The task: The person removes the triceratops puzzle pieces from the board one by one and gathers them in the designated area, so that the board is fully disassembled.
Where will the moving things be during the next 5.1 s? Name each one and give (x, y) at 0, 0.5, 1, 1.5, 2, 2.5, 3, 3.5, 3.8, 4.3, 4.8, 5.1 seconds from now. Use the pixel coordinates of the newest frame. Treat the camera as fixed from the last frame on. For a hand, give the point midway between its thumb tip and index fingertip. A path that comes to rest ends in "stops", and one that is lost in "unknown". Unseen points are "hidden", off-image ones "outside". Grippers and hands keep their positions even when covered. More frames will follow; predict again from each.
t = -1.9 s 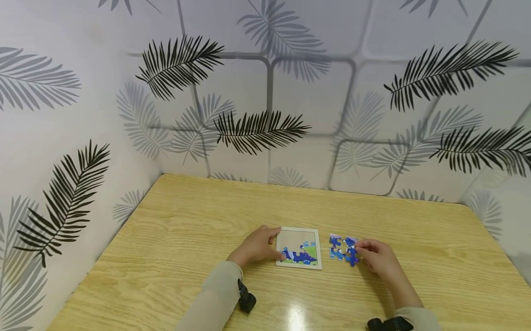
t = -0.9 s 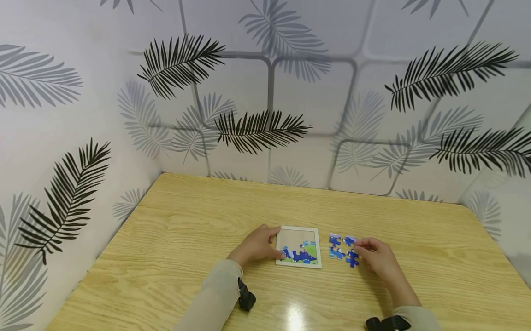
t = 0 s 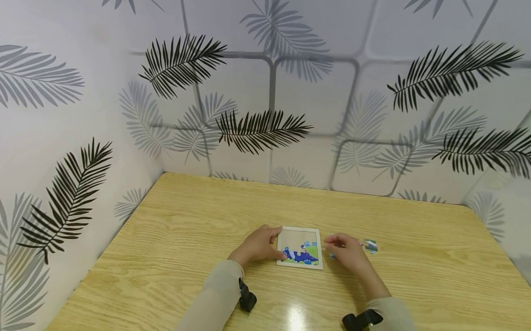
green and light blue puzzle piece: (311, 248) (311, 248) (311, 248) (307, 247) (310, 245) (310, 247) (319, 243) (337, 244) (348, 246) (364, 252) (369, 256) (371, 258)
right hand: (323, 237) (308, 238) (305, 239) (304, 240) (305, 239) (307, 234) (319, 232) (334, 233) (346, 236) (359, 241) (363, 246) (367, 246)

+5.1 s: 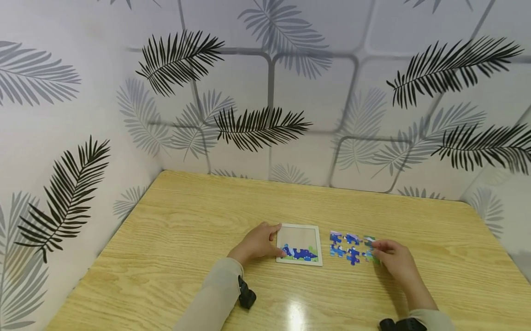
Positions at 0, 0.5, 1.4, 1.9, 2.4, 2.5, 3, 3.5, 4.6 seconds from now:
blue and green corner puzzle piece: (287, 252) (287, 252) (287, 252) (287, 252) (287, 252) (286, 251) (286, 251) (286, 250) (311, 246)
right hand: (366, 243) (367, 242) (335, 235) (300, 237) (287, 240) (287, 241) (286, 243) (287, 242) (311, 235)

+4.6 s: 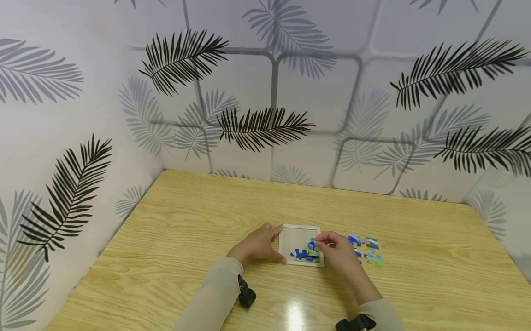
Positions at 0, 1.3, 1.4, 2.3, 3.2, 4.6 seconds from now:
blue and green corner puzzle piece: (313, 247) (340, 266) stops
right hand: (313, 236) (340, 253) (339, 252) (320, 246) (301, 247) (302, 246)

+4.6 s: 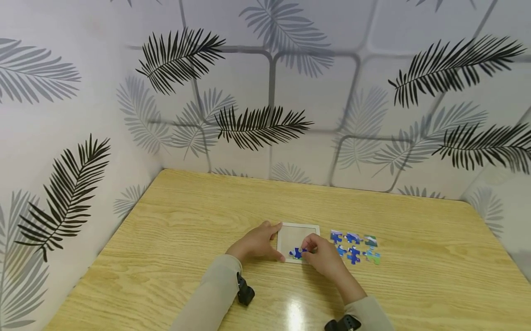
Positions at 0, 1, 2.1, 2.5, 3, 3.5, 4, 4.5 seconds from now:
dark blue edge puzzle piece: (297, 254) (316, 255) (354, 266) (355, 269) (354, 269) (359, 270) stops
right hand: (301, 245) (316, 244) (352, 255) (353, 257) (353, 256) (338, 249) (317, 244) (308, 244)

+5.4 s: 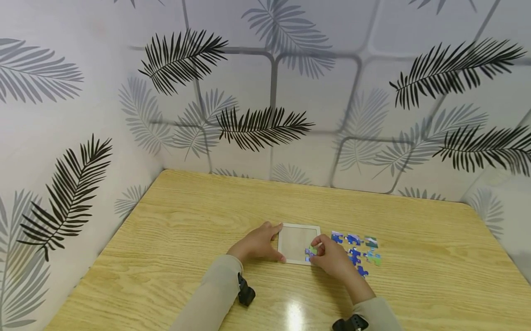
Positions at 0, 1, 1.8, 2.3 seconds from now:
blue and green corner puzzle piece: (311, 254) (317, 253) (365, 259) (378, 269)
right hand: (308, 245) (316, 239) (362, 245) (372, 254)

